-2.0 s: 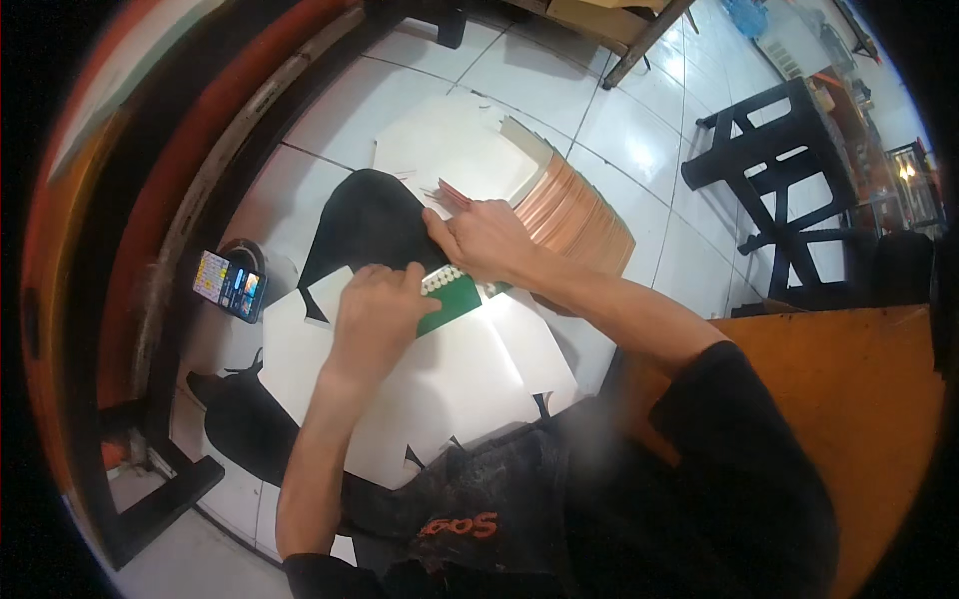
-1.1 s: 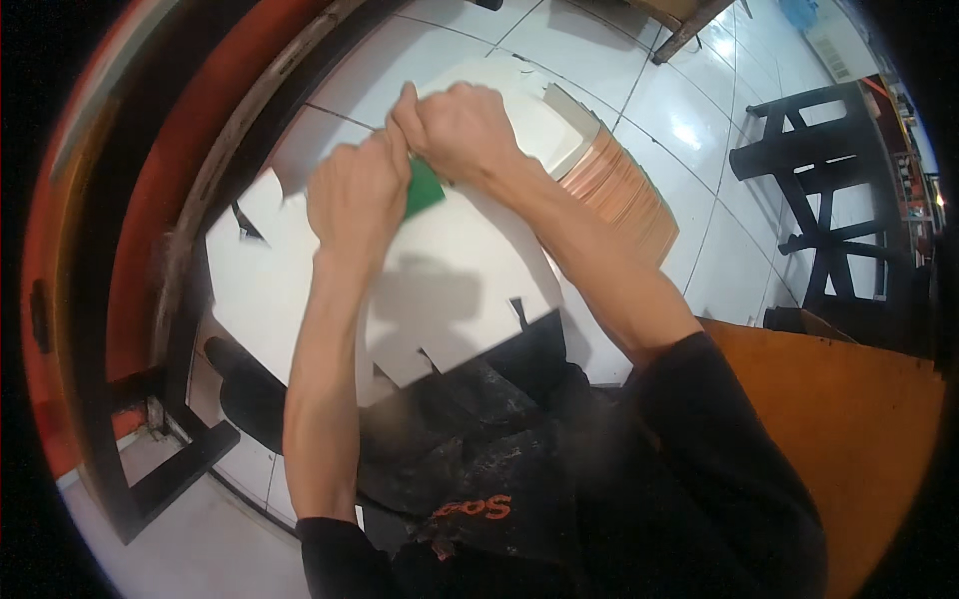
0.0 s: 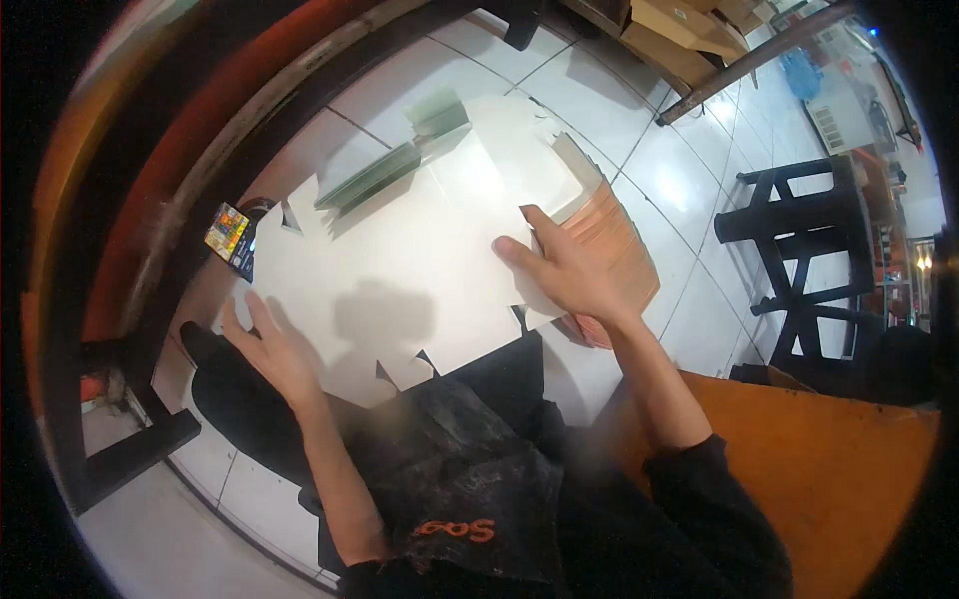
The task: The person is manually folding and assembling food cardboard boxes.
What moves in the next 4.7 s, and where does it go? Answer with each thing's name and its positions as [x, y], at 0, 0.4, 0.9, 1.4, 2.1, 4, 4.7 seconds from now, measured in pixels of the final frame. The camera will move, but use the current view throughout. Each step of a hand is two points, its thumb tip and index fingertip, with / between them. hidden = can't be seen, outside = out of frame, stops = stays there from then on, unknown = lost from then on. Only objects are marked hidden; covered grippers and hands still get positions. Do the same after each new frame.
stack of flat cardboard box blanks: [405, 255] [400, 262] [385, 268] [373, 268] [371, 282] [361, 260] [344, 262]
left hand: [247, 293]/[239, 291] [296, 298]/[278, 302] [290, 302]/[264, 307] [273, 298]/[245, 302] [284, 349]/[259, 357] [420, 286]/[409, 274] [414, 278]/[396, 276]
right hand: [497, 231]/[512, 213] [502, 226]/[516, 211] [554, 298]/[522, 284] [512, 279]/[505, 239] [475, 188]/[483, 203] [448, 277]/[432, 250] [454, 287]/[488, 272]

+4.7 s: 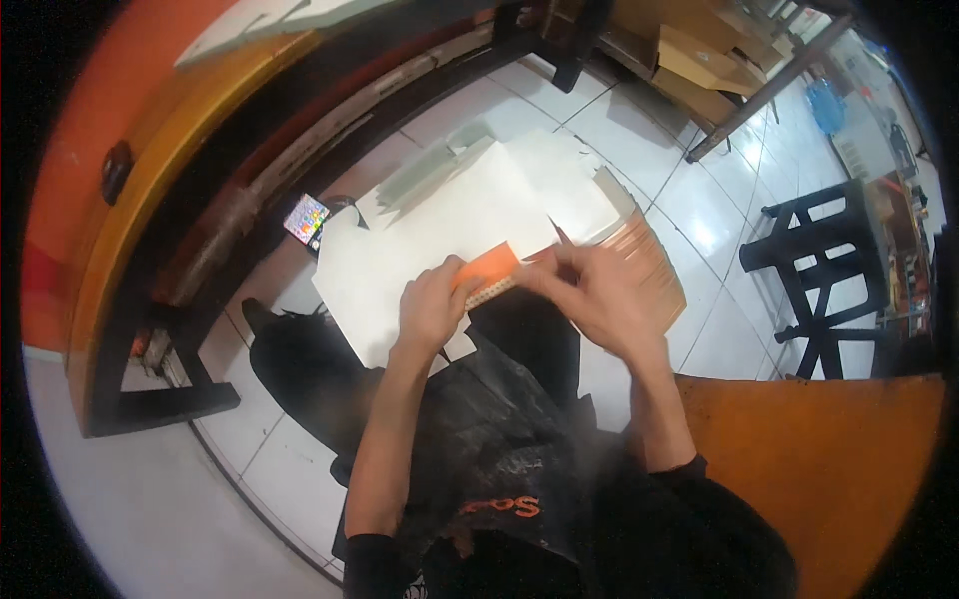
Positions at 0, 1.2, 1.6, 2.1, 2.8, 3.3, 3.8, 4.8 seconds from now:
stack of flat cardboard box blanks: [427, 247] [475, 243] [477, 243] [504, 237] [508, 242] [487, 247] [504, 273] [506, 274]
smartphone: [307, 220] [307, 220] [307, 220] [307, 220] [307, 220] [307, 220] [307, 220] [332, 233]
left hand: [480, 274]/[464, 272] [520, 273]/[518, 269] [534, 277]/[526, 263] [564, 265]/[553, 254] [554, 276]/[547, 261] [555, 264]/[546, 252] [318, 266]/[305, 270] [312, 213]/[271, 218]
right hand: [524, 265]/[548, 261] [530, 273]/[526, 259] [547, 265]/[545, 252] [581, 249]/[578, 246] [572, 252]/[568, 249] [565, 258]/[565, 249] [582, 262]/[581, 245] [586, 262]/[580, 250]

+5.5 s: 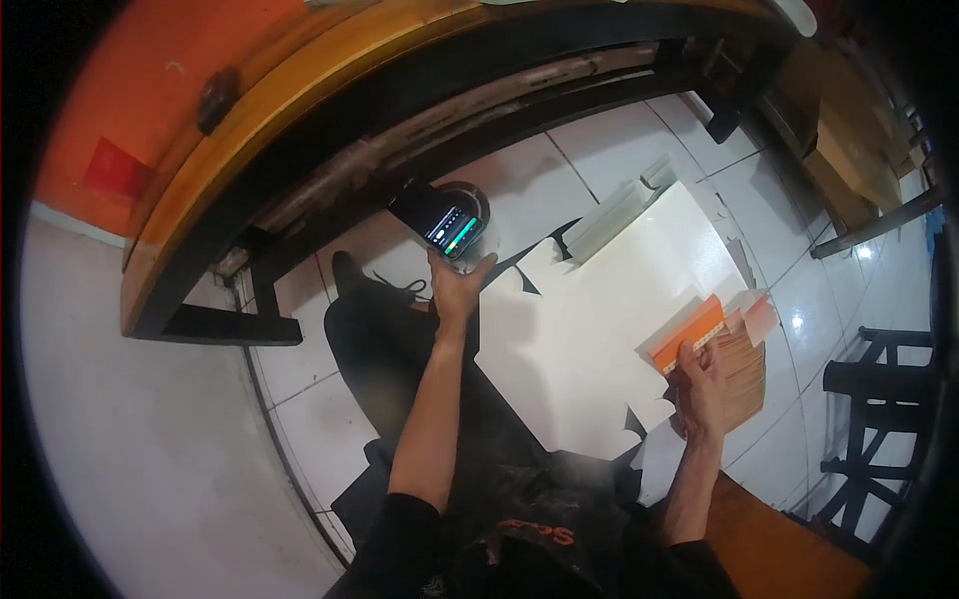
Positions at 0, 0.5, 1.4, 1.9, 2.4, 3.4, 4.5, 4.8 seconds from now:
stack of flat cardboard box blanks: [607, 322] [601, 315] [601, 319] [599, 306] [565, 336] [576, 441] stops
white, orange and green box blank: hidden hidden hidden hidden hidden [589, 342] [549, 309] [540, 308]
smartphone: [435, 219] [429, 207] [430, 193] [453, 195] stops
left hand: [488, 253]/[434, 237] [469, 245]/[421, 221] [460, 218]/[414, 198] [520, 341]/[508, 327] [460, 334]/[454, 313] [471, 390]/[448, 334] [571, 353]/[574, 358] [566, 334]/[569, 340]
right hand: [686, 339]/[684, 319] [686, 339]/[683, 315] [681, 335]/[686, 313] [677, 339]/[676, 315] [744, 316]/[745, 289] [729, 263]/[720, 259] [653, 346]/[655, 340] [650, 378]/[644, 367]

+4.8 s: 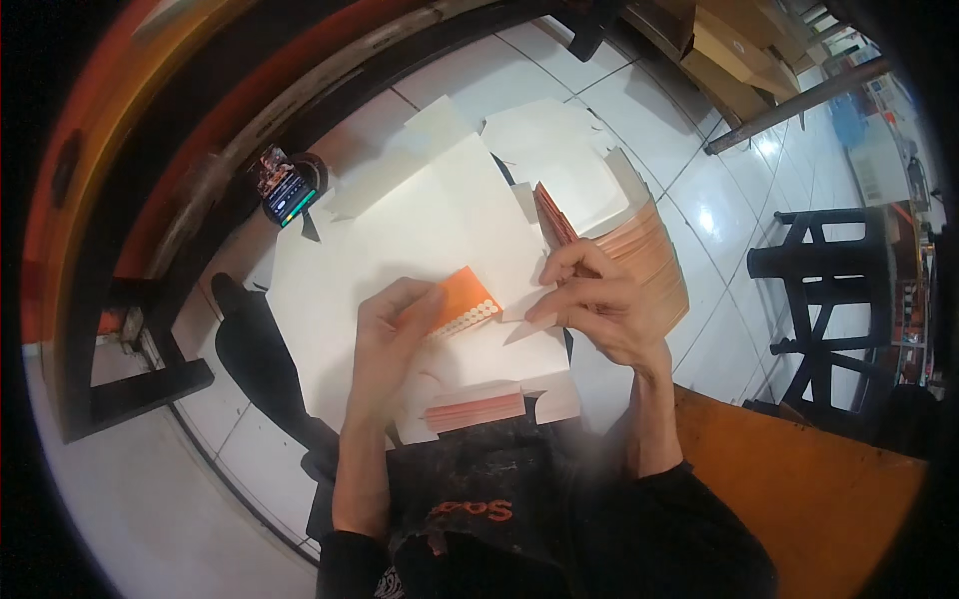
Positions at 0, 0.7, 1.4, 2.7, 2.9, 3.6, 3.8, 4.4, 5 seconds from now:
white, orange and green box blank: [405, 270] [393, 273] [407, 288] [370, 294] [363, 286] [391, 169] [577, 93] [574, 159] [568, 158]
left hand: [444, 289]/[450, 294] [481, 311]/[486, 311] [484, 354]/[490, 348] [418, 251]/[425, 237] [423, 253]/[416, 229] [411, 310]/[378, 236] [418, 346]/[389, 270] [383, 321]/[365, 283] unknown
right hand: [546, 313]/[536, 303] [508, 321]/[499, 311] [500, 252]/[501, 211] [503, 277]/[480, 255] [502, 280]/[480, 253] [568, 242]/[609, 194] [652, 194]/[684, 179] [613, 204]/[659, 183] [644, 181]/[647, 185]

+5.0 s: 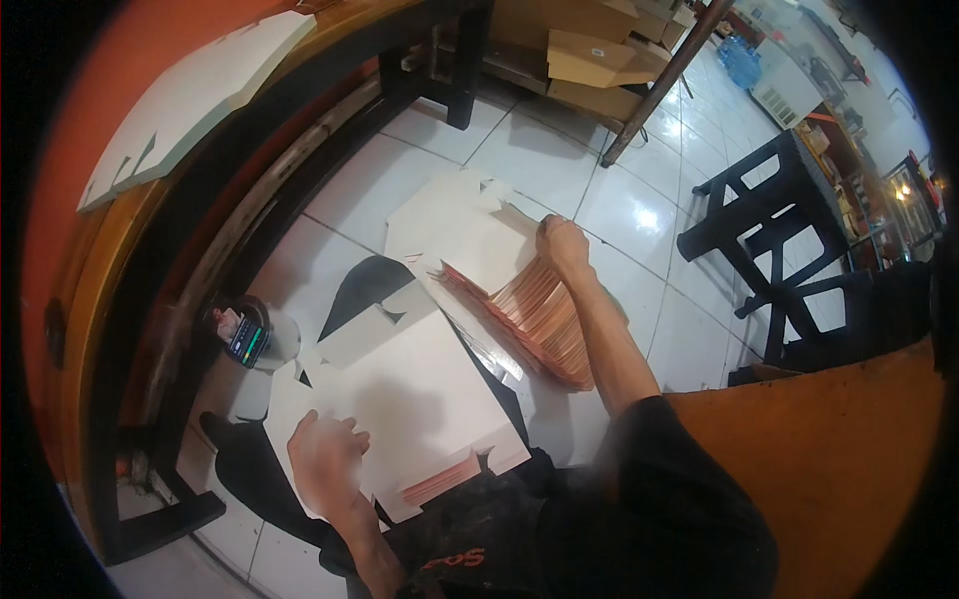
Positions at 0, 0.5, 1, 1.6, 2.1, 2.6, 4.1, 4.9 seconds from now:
white, orange and green box blank: [397, 397] [397, 397] [397, 397] [397, 397] [379, 412] [376, 415] [364, 421] [364, 424]
right hand: [541, 225]/[547, 226] [495, 246]/[498, 223] [500, 236]/[507, 212] [471, 255]/[471, 244] [432, 324]/[417, 280] [439, 333]/[433, 289] [407, 347]/[396, 337] [393, 336]/[387, 329]

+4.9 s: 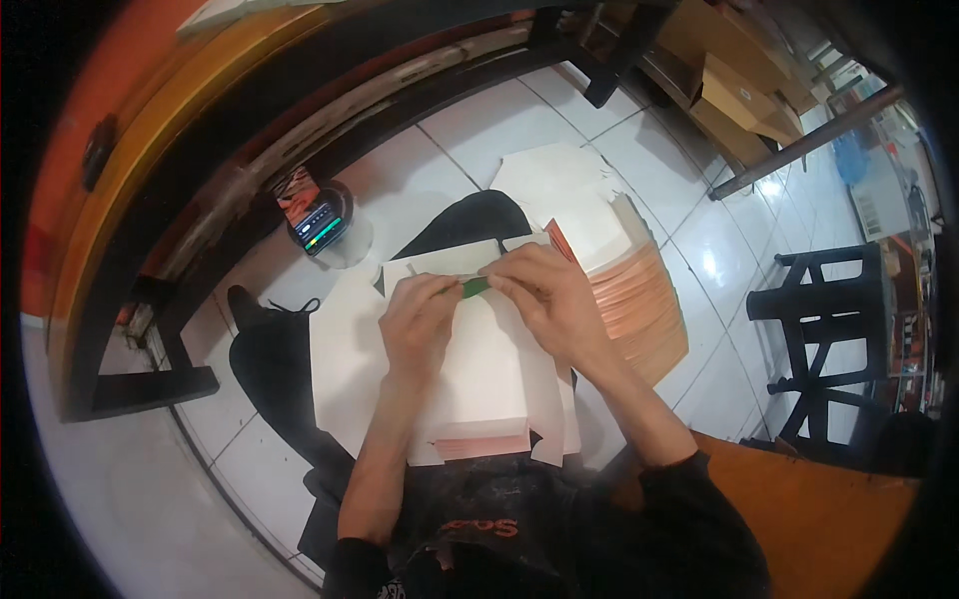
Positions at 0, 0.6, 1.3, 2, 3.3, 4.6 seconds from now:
white, orange and green box blank: [442, 359] [438, 363] [439, 359] [440, 360] [447, 351] [405, 333]
left hand: [453, 294]/[460, 284] [456, 291]/[456, 283] [459, 288]/[460, 280] [458, 278]/[456, 251] [491, 426]/[483, 413] [469, 351]/[468, 354]
right hand: [500, 278]/[494, 269] [494, 274]/[488, 267] [498, 270]/[492, 261] [483, 281]/[469, 266] [580, 425]/[564, 421] [530, 347]/[530, 334]

